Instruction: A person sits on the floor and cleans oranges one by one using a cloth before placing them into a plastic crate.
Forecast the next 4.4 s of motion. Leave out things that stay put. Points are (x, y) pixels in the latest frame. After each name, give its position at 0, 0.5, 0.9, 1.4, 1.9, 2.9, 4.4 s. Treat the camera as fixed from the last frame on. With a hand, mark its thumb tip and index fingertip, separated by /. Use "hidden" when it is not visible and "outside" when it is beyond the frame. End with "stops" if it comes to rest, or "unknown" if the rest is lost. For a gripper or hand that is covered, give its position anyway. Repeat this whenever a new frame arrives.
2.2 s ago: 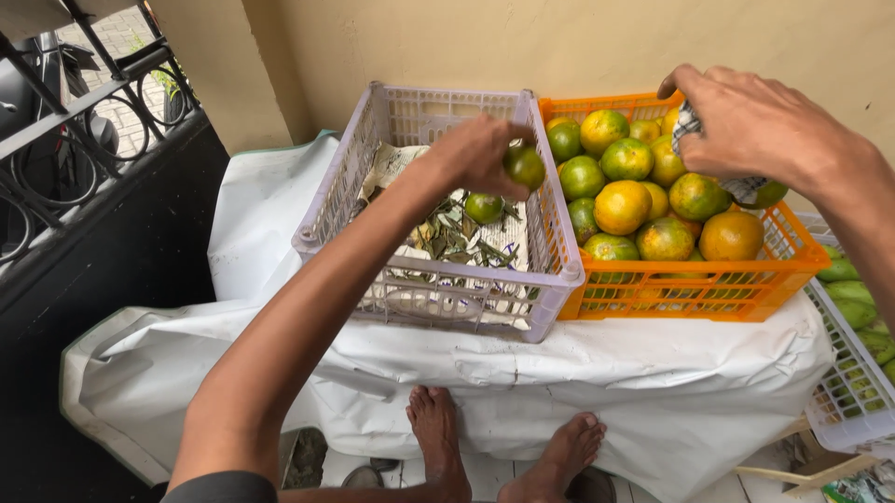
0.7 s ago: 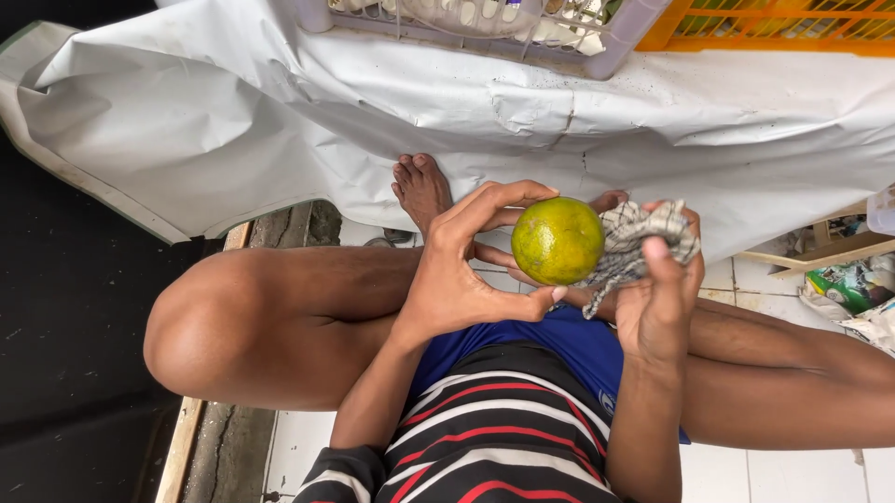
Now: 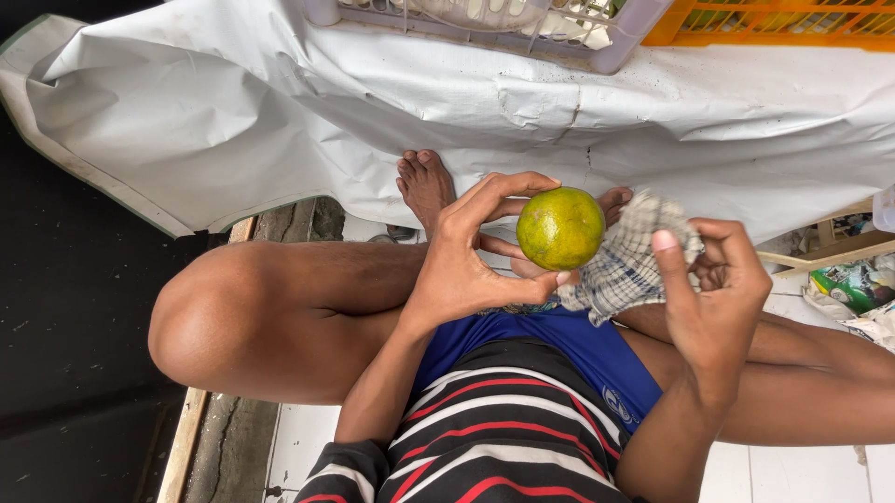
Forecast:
checkered cloth: (632, 258) (607, 233) (589, 250) (609, 218) (592, 220) (595, 227) (585, 243)
left hand: (558, 284)/(553, 186) (570, 262)/(565, 171) (563, 263)/(550, 170) (570, 280)/(566, 189) (573, 279)/(562, 178) (565, 269)/(563, 191) (560, 248)/(551, 170)
right hand: (658, 237)/(681, 229) (594, 265)/(607, 233) (601, 280)/(609, 200) (653, 272)/(651, 195) (622, 265)/(611, 177) (587, 267)/(599, 213) (575, 259)/(618, 207)

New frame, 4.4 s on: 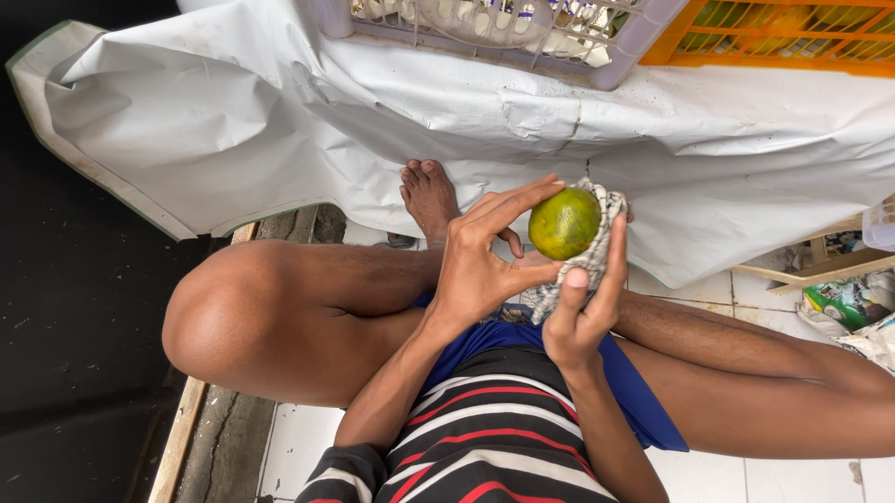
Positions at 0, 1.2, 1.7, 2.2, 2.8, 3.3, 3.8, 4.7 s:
green-yellow orange: (565, 224) (558, 244) (550, 232) (553, 231) (554, 243) (549, 235) (553, 233) (560, 227)
left hand: (565, 255)/(559, 180) (553, 259)/(578, 210) (553, 255)/(570, 200) (547, 257)/(568, 199) (545, 262)/(571, 213) (542, 259)/(567, 209) (523, 262)/(580, 216) (562, 263)/(560, 192)
right hand: (579, 267)/(620, 218) (571, 265)/(597, 212) (555, 277)/(560, 228) (565, 268)/(593, 228) (570, 255)/(593, 207) (560, 250)/(597, 196) (568, 240)/(609, 197) (582, 258)/(612, 200)

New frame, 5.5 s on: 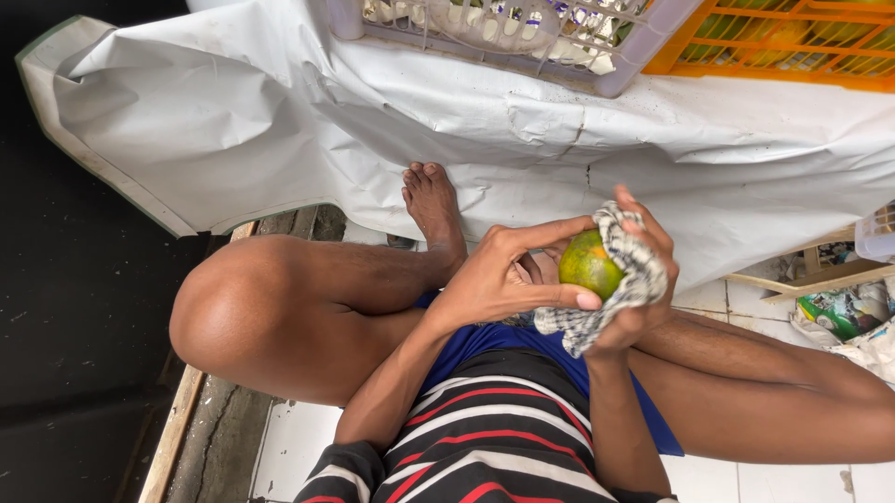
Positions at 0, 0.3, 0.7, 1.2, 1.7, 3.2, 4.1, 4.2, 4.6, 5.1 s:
green-yellow orange: (590, 265) (583, 235) (589, 277) (567, 259) (554, 244) (573, 230) (585, 260) (585, 260) (557, 233) (581, 252)
checkered cloth: (624, 279) (616, 266) (634, 275) (598, 247) (578, 246) (594, 264) (620, 266) (625, 264) (588, 236) (614, 258)
left hand: (589, 303)/(596, 215) (587, 281)/(576, 191) (580, 319)/(595, 236) (562, 287)/(581, 222) (562, 273)/(568, 219) (574, 271)/(566, 189) (580, 305)/(588, 215) (580, 307)/(587, 214) (573, 271)/(578, 206) (584, 297)/(581, 218)
right hand: (599, 283)/(626, 220) (601, 269)/(622, 211) (634, 277)/(605, 216) (607, 243)/(596, 188) (569, 248)/(586, 195) (566, 289)/(608, 245) (629, 280)/(609, 208) (653, 249)/(592, 194) (565, 244)/(578, 192) (559, 269)/(627, 212)

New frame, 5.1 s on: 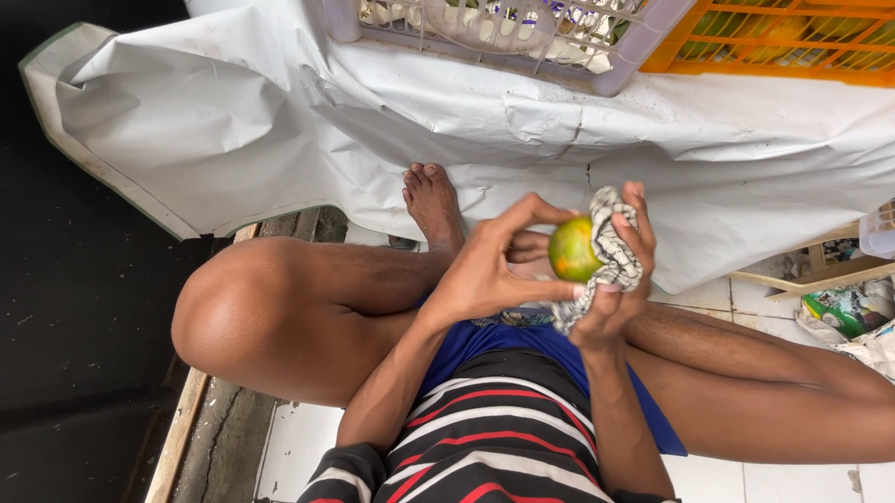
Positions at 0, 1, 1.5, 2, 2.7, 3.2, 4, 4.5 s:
green-yellow orange: (576, 249) (605, 248) (581, 217) (579, 233) (576, 223) (573, 223) (571, 240) (582, 230)
checkered cloth: (610, 254) (636, 262) (614, 234) (601, 256) (608, 235) (603, 240) (605, 236) (619, 237)
left hand: (580, 294)/(576, 215) (585, 283)/(573, 231) (580, 257)/(570, 180) (575, 273)/(571, 196) (578, 259)/(569, 188) (572, 261)/(567, 189) (574, 281)/(574, 208) (589, 278)/(580, 194)
right hand: (555, 267)/(622, 208) (618, 276)/(660, 229) (602, 252)/(635, 193) (572, 266)/(624, 236) (586, 257)/(621, 204) (597, 250)/(625, 193) (580, 258)/(586, 216) (597, 260)/(624, 201)

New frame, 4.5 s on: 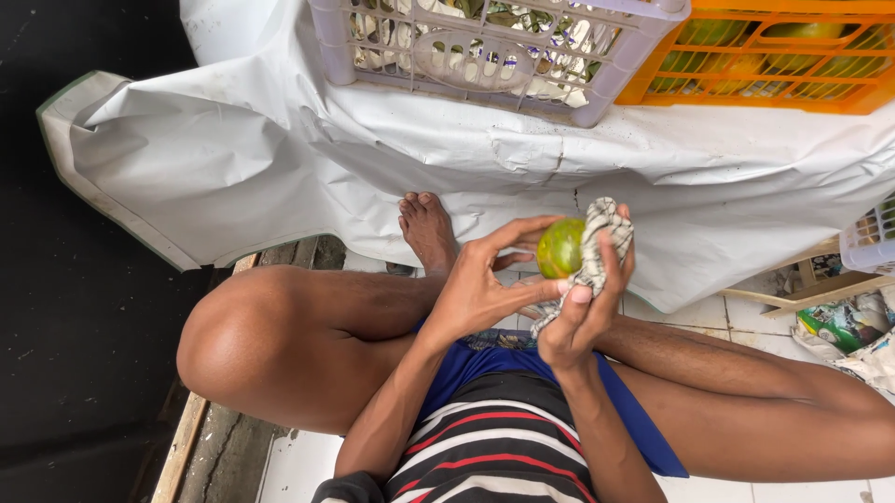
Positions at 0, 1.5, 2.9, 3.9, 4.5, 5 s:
green-yellow orange: (565, 249) (584, 263) (562, 218) (561, 255) (557, 227) (545, 213)
checkered cloth: (598, 254) (575, 309) (566, 266) (574, 244) (585, 268) (602, 316)
left hand: (573, 294)/(562, 215) (576, 301)/(581, 229) (562, 254)/(549, 186) (562, 292)/(563, 224) (561, 264)/(541, 189) (556, 251)/(526, 177)
right hand: (579, 277)/(602, 221) (637, 238)/(588, 224) (573, 265)/(607, 217) (581, 218)/(554, 200) (583, 267)/(595, 231) (608, 291)/(577, 275)

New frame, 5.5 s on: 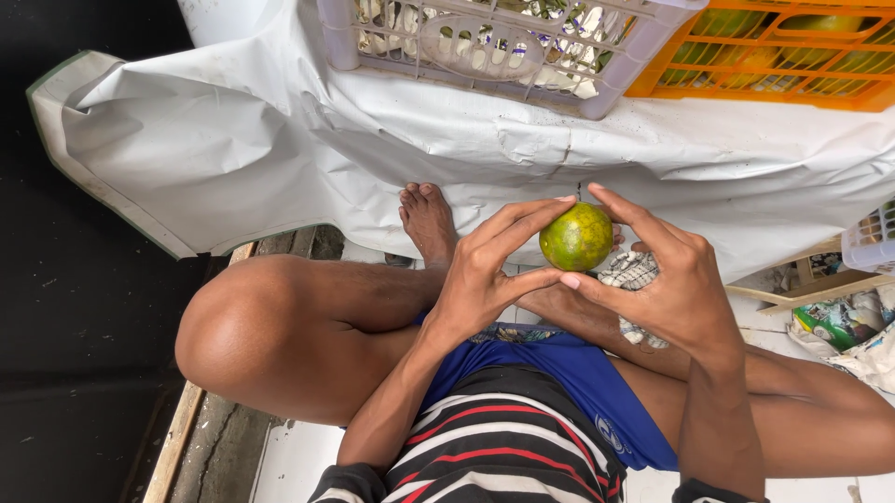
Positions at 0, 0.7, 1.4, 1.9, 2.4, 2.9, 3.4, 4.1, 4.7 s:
green-yellow orange: (576, 236) (607, 214) outside outside outside outside outside outside outside
checkered cloth: (633, 282) (665, 269) outside outside outside outside outside outside outside
left hand: (564, 283)/(569, 206) (566, 273)/(551, 179) (568, 274)/(549, 178) (569, 274)/(550, 178) (565, 269)/(545, 176) (565, 270)/(544, 176) (590, 174)/(559, 59) outside outside
right hand: (574, 286)/(592, 191) (601, 267)/(625, 177) (823, 72)/outside outside outside outside outside outside outside

